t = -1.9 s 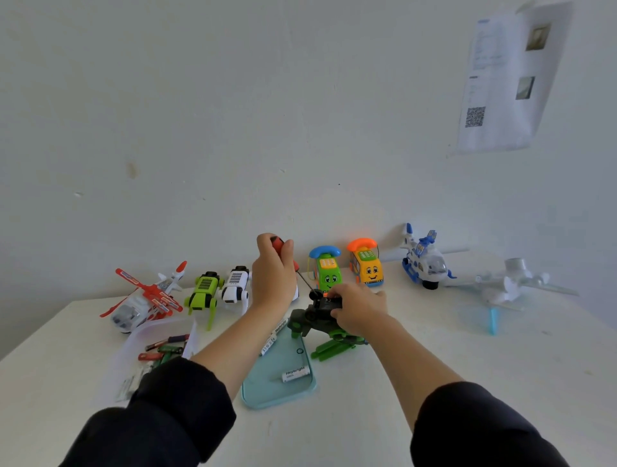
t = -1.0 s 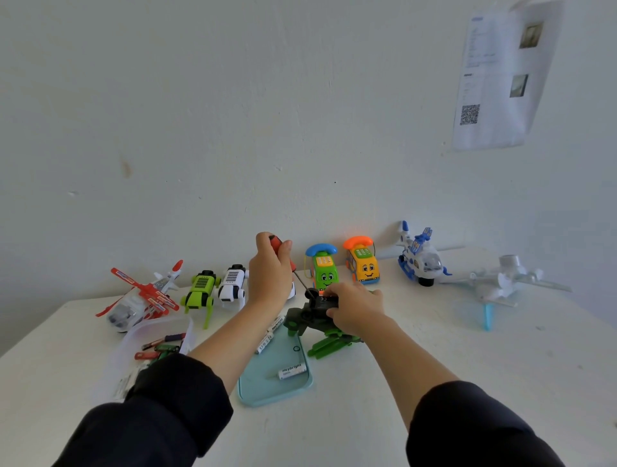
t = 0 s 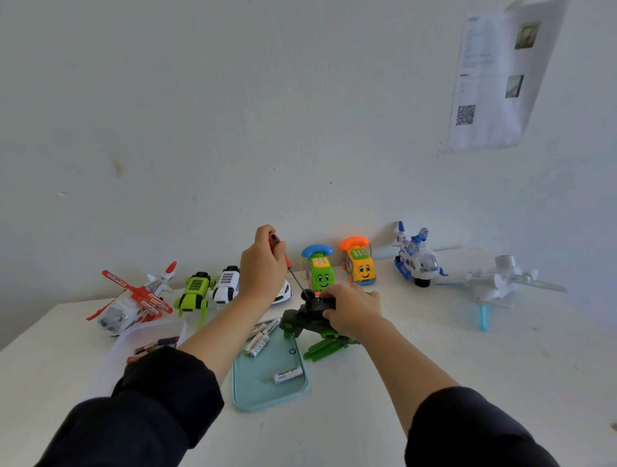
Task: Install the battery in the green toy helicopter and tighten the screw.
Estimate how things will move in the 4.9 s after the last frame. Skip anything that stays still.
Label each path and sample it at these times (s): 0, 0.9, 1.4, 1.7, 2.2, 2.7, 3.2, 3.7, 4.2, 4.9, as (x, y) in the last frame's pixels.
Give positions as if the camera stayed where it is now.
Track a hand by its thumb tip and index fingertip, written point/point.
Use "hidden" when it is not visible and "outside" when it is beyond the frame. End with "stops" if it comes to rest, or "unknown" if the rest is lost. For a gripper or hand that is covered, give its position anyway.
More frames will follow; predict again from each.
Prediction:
red-handled screwdriver: (286, 261) (304, 252) (314, 248) (310, 248) (303, 250) (297, 251) (301, 252) (295, 253) (293, 253) (299, 255)
left hand: (279, 237)/(273, 228) (315, 238)/(324, 227) (321, 236)/(331, 227) (319, 230)/(321, 216) (308, 232)/(309, 230) (302, 233)/(304, 229) (322, 240)/(310, 235) (306, 233)/(306, 234) (314, 238)/(304, 235) (314, 233)/(312, 235)

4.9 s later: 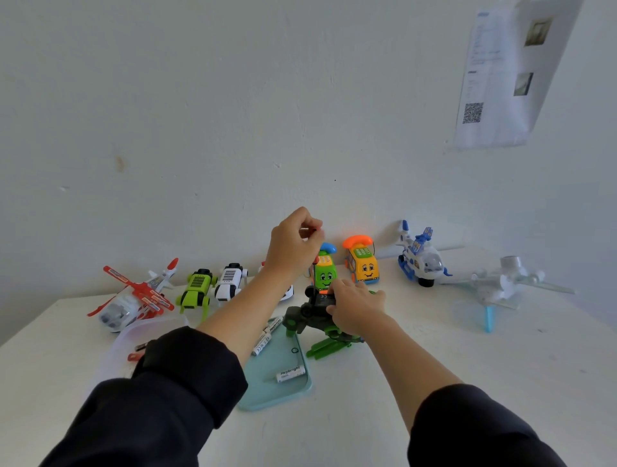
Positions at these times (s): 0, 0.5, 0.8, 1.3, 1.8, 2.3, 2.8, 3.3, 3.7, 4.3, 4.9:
green toy helicopter: (325, 324) (325, 325) (326, 324) (325, 325) (325, 324) (324, 325) (330, 320) (372, 320) (341, 274) (177, 250) (13, 288)
red-handled screwdriver: (314, 256) (307, 256) (308, 255) (312, 256) (304, 261) (247, 280) (206, 386) (210, 375) stops
left hand: (319, 232)/(317, 233) (304, 234)/(311, 224) (309, 234)/(312, 222) (309, 229)/(309, 229) (304, 236)/(304, 235) (243, 242)/(241, 226) (221, 340)/(219, 328) (264, 331)/(244, 300) (324, 285)/(297, 273) (187, 248)/(172, 250) (31, 289)/(2, 287)
right hand: (327, 304)/(333, 291) (328, 304)/(329, 292) (328, 303)/(327, 293) (327, 304)/(328, 294) (326, 305)/(328, 294) (322, 304)/(328, 291) (321, 327)/(336, 296) (365, 295)/(376, 295) (355, 256)/(340, 270) (254, 270)/(251, 280) (97, 305)/(143, 270)

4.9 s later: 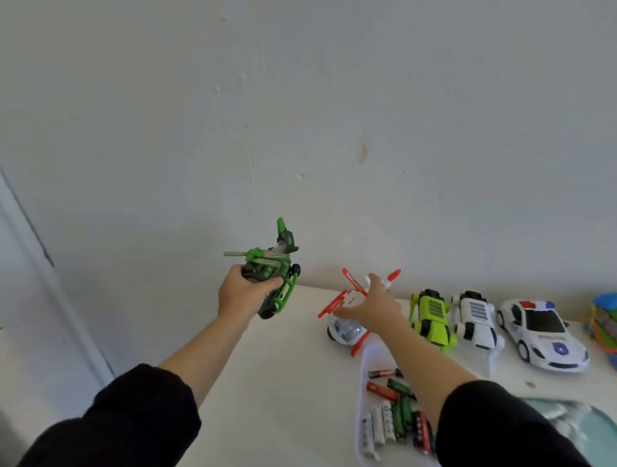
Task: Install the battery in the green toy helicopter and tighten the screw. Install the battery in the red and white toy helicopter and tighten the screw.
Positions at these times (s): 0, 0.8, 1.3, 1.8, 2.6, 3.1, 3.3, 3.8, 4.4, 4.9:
green toy helicopter: (270, 276) (315, 301) (362, 303) stops
red and white toy helicopter: (355, 314) (390, 270) (583, 288) outside outside outside outside outside outside outside
red-handled screwdriver: (492, 466) (492, 466) (492, 466) (492, 466) (492, 466) (492, 466) outside outside outside outside
left hand: (282, 279)/(258, 272) (327, 304)/(303, 296) (378, 308)/(333, 300) outside outside (514, 427)/(484, 412) (525, 434)/(504, 421) outside outside outside
right hand: (332, 310)/(367, 278) (389, 259)/(396, 254) outside/(582, 278) outside outside outside outside outside outside outside

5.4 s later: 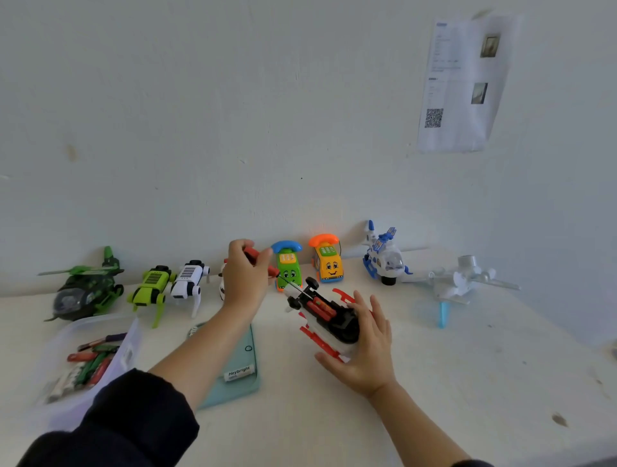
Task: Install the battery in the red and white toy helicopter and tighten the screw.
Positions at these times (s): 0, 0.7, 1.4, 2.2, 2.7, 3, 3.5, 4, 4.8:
red and white toy helicopter: (329, 320) (326, 319) (326, 317) (326, 323) (306, 312) (307, 314) (308, 311) (309, 314) (308, 297)
red-handled screwdriver: (272, 271) (294, 275) (263, 285) (156, 326) (71, 359) (76, 366) (86, 378) (265, 270) hidden
left hand: (266, 248)/(254, 243) (304, 269)/(297, 254) (251, 269)/(247, 269) (298, 304)/(304, 299) (142, 306)/(138, 305) (125, 325)/(117, 339) (161, 342)/(165, 343) (268, 263)/(264, 260) (334, 301)/(331, 294)
right hand: (317, 348)/(343, 298) (318, 348)/(347, 297) (318, 342)/(357, 292) (317, 348)/(344, 300) (297, 344)/(325, 298) (297, 339)/(329, 295) (299, 343)/(332, 299) (300, 340)/(331, 298) (308, 337)/(338, 302)

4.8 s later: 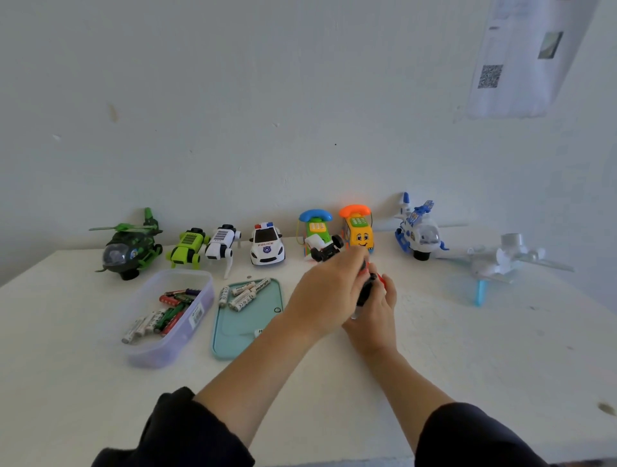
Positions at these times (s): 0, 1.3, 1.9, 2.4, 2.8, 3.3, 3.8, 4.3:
red and white toy helicopter: (337, 265) (342, 286) (338, 279) (338, 278) (341, 278) (342, 277) (343, 278) (347, 280)
red-handled screwdriver: hidden hidden (108, 307) (285, 218) (315, 234) (312, 232) (316, 241) (242, 254)
left hand: (368, 266)/(364, 260) (328, 260)/(324, 263) (179, 273)/(175, 277) (291, 198)/(284, 204) (327, 229)/(320, 229) (317, 220)/(316, 228) (307, 218)/(309, 230) (347, 239)/(350, 239)
right hand: (336, 304)/(368, 272) (326, 311)/(357, 266) (328, 307)/(362, 268) (328, 305)/(364, 266) (328, 307)/(364, 267) (330, 304)/(369, 262) (329, 304)/(368, 265) (328, 304)/(366, 267)

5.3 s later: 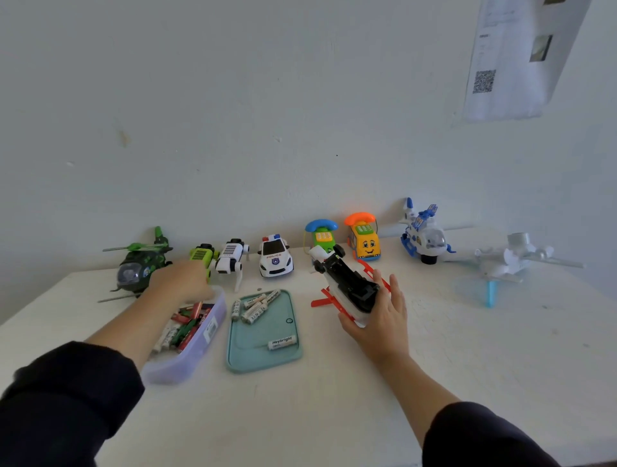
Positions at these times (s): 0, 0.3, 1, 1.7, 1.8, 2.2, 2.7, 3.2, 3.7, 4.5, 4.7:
red-handled screwdriver: (130, 296) (165, 309) (163, 296) (210, 325) (215, 323) stops
white battery: (282, 342) (282, 342) (282, 342) (282, 342) (282, 342) (287, 336) (301, 295) (343, 268) (349, 278) stops
left hand: (210, 291)/(193, 291) (225, 312)/(226, 315) (209, 300)/(221, 296) (209, 346)/(212, 341) (214, 338)/(216, 337) (286, 341)/(292, 333) (304, 284)/(310, 283) (344, 265)/(346, 259) (346, 264)/(343, 265) (343, 278)/(341, 279) (346, 283)/(344, 270)

